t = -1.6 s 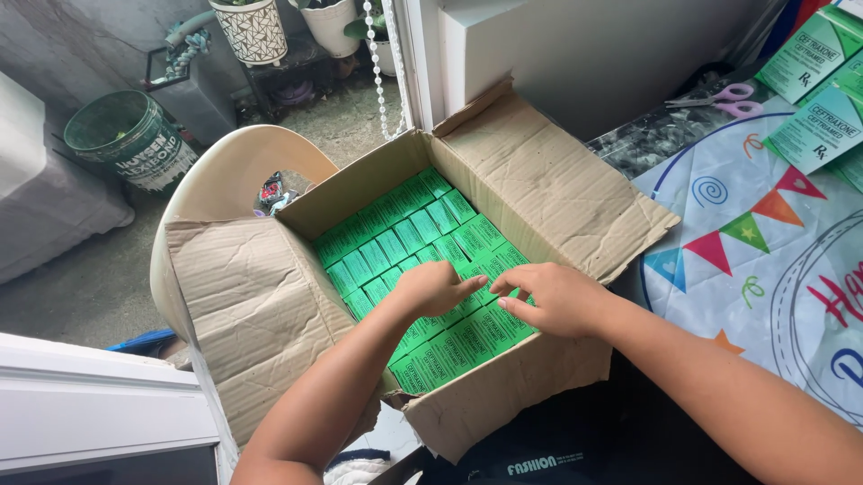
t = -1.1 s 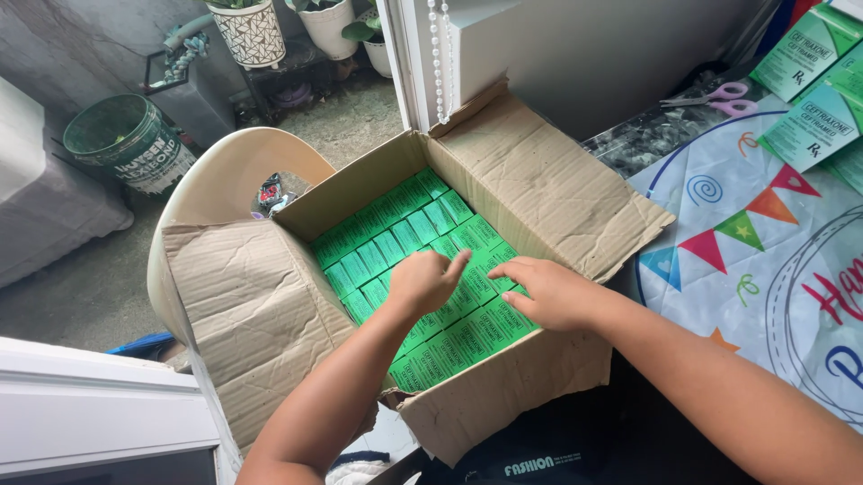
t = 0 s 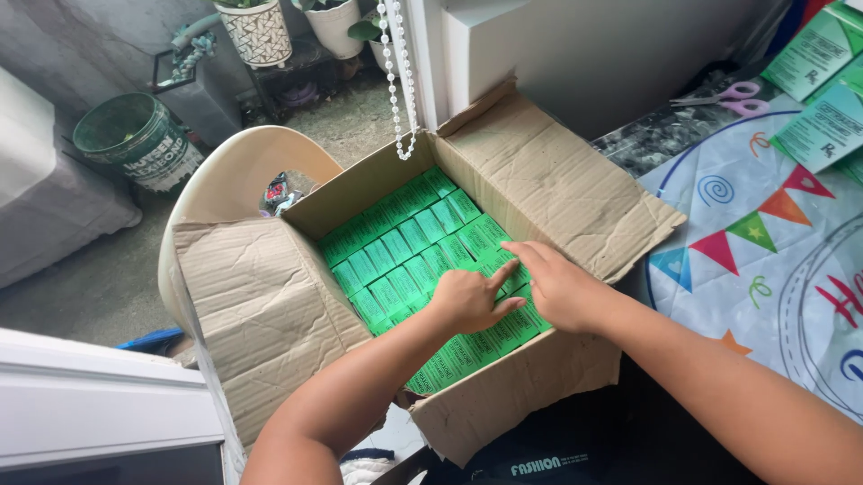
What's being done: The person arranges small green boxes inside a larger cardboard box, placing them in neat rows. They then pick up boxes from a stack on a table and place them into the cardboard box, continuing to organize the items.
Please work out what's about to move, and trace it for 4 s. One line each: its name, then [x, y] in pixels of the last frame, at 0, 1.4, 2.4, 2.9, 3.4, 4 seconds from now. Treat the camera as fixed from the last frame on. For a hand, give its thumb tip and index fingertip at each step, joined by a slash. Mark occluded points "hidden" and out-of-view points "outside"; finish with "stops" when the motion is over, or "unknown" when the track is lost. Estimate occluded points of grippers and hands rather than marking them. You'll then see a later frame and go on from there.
left hand: [523, 306]/[511, 258] [497, 304]/[516, 309] [489, 322]/[484, 320] [490, 293]/[515, 267] [486, 310]/[510, 312] [466, 311]/[492, 321]
right hand: [536, 278]/[508, 240] [539, 273]/[520, 264] [530, 276]/[517, 269] [529, 274]/[512, 253] [530, 276]/[518, 269] [528, 279]/[515, 271]

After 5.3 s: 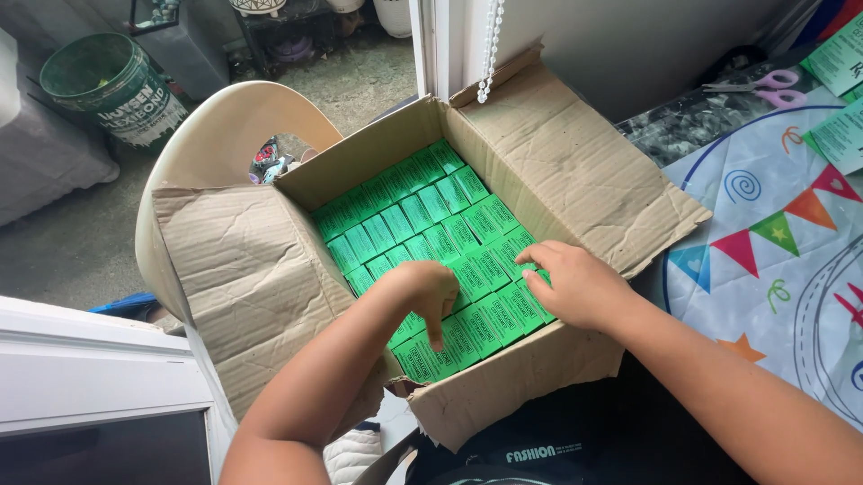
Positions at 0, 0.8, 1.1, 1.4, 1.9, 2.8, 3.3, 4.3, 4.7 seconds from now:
left hand: [431, 350]/[435, 314] [426, 337]/[420, 335] [403, 369]/[397, 345] [419, 352]/[422, 353] [454, 373]/[495, 324] [480, 260]/[427, 194] [480, 253]/[438, 196] [671, 152]/[646, 49] outside
right hand: [527, 275]/[523, 261] [526, 276]/[521, 261] [527, 276]/[523, 261] [523, 276]/[519, 261] [520, 279]/[517, 261] [498, 256]/[482, 212] [487, 248]/[473, 207] outside outside

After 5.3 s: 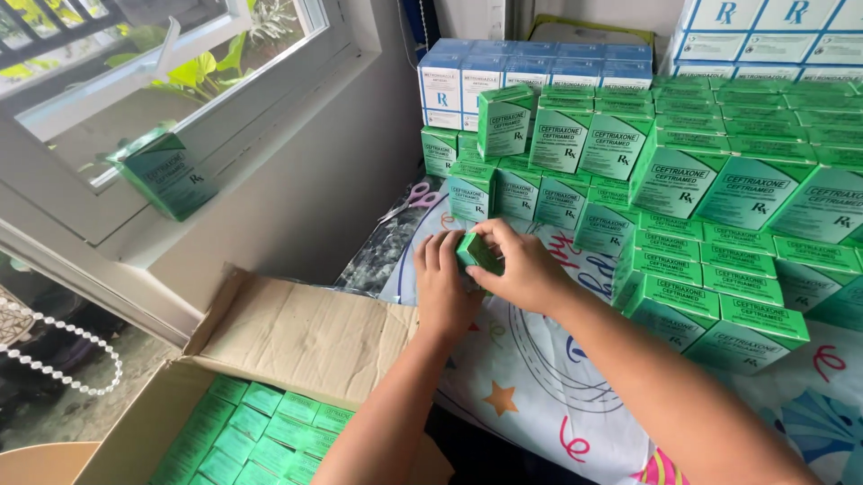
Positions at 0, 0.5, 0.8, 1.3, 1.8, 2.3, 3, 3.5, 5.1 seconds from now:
green ceftriaxone box: [477, 253] [476, 265] [467, 259] [462, 254] [448, 249] [445, 245] [475, 260] [471, 260] outside
left hand: [477, 277]/[458, 232] [490, 286]/[459, 239] [487, 278]/[446, 237] [478, 272]/[441, 239] [462, 261]/[418, 230] [452, 254]/[412, 226] [499, 281]/[447, 241] [496, 279]/[439, 233] outside/[125, 451]
right hand: [469, 274]/[475, 232] [490, 241]/[487, 224] [493, 257]/[487, 249] [478, 270]/[479, 258] [464, 287]/[466, 281] [457, 307]/[449, 305] [489, 241]/[480, 234] [473, 260]/[473, 251] [487, 281]/[479, 259]

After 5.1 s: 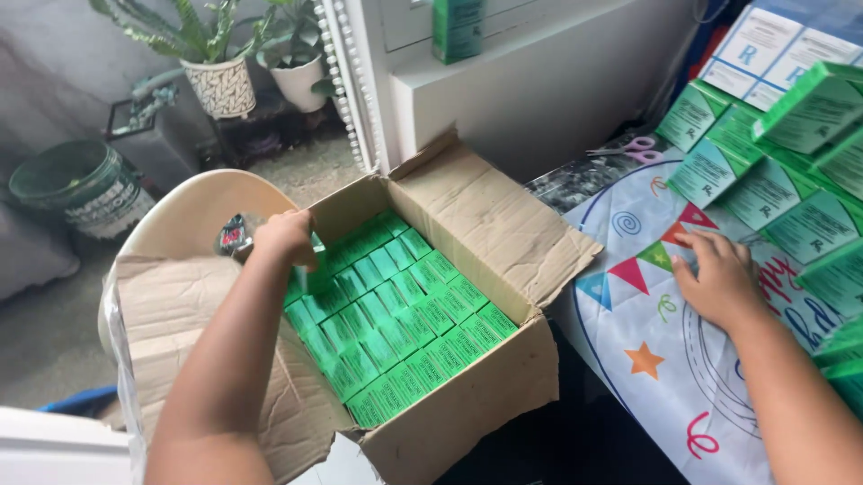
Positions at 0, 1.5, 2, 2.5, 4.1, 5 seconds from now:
green ceftriaxone box: outside outside outside outside [745, 203] [731, 190]
left hand: [311, 267]/[309, 221] outside outside outside [736, 240]/[786, 182] [741, 228]/[749, 163]
right hand: [671, 260]/[675, 234] outside unknown

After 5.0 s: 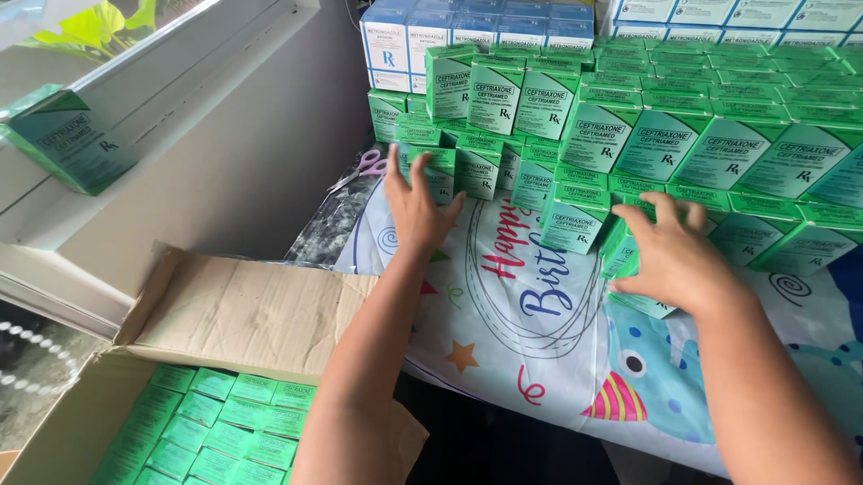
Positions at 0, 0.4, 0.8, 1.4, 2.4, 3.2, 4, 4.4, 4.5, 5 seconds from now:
green ceftriaxone box: [431, 174] [453, 182] [404, 163] [425, 158] stops
green ceftriaxone box: [636, 280] [638, 290] [638, 291] [609, 269] [594, 260] [644, 283] stops
left hand: [460, 195]/[427, 150] [477, 195]/[422, 159] [423, 170]/[374, 151] [440, 182]/[403, 145] [549, 209]/[545, 176] [548, 223]/[532, 184] [542, 233]/[519, 178] [545, 234]/[522, 183] [545, 234]/[522, 183] [547, 225]/[527, 179]
right hand: [617, 294]/[618, 213] [615, 297]/[619, 216] [619, 299]/[624, 216] [605, 304]/[603, 205] [598, 298]/[589, 210] outside outside outside outside [632, 264]/[641, 213]

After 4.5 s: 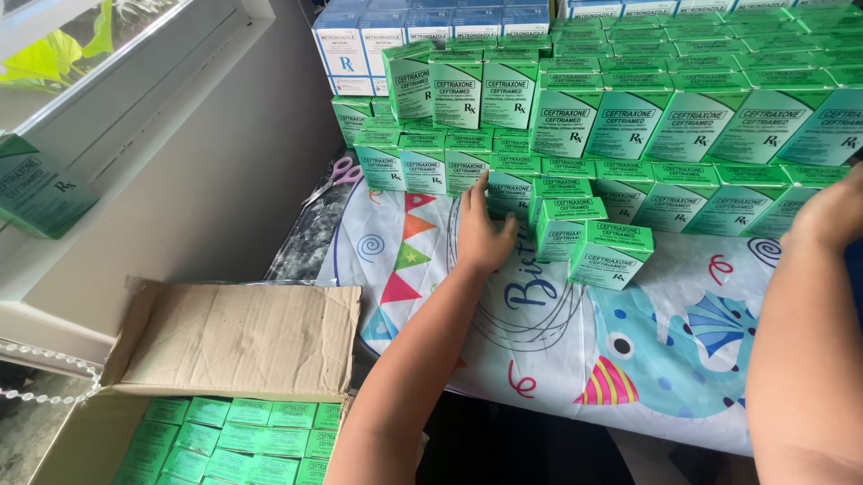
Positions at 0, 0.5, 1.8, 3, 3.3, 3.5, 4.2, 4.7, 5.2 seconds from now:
green ceftriaxone box: [561, 191] [561, 191] [451, 182] [464, 179] stops
green ceftriaxone box: [569, 228] [569, 228] [565, 229] [406, 185] [418, 177] stops
green ceftriaxone box: [610, 255] [607, 253] [599, 253] [586, 243] [584, 248] [584, 244] [385, 196] [375, 172] [387, 180]
left hand: [511, 218]/[482, 169] [509, 209]/[484, 165] [445, 201]/[428, 164] [402, 199]/[383, 163] [408, 199]/[378, 161] [413, 214]/[377, 172] [406, 216]/[370, 195] [380, 192]/[338, 151] [392, 93]/[353, 61]
right hand: outside/[842, 133] [591, 239]/[594, 188] [575, 251]/[571, 198] [563, 251]/[568, 213] [559, 253]/[563, 217] [558, 250]/[563, 212] [510, 257]/[510, 210] [499, 279]/[490, 232] [500, 280]/[490, 232]

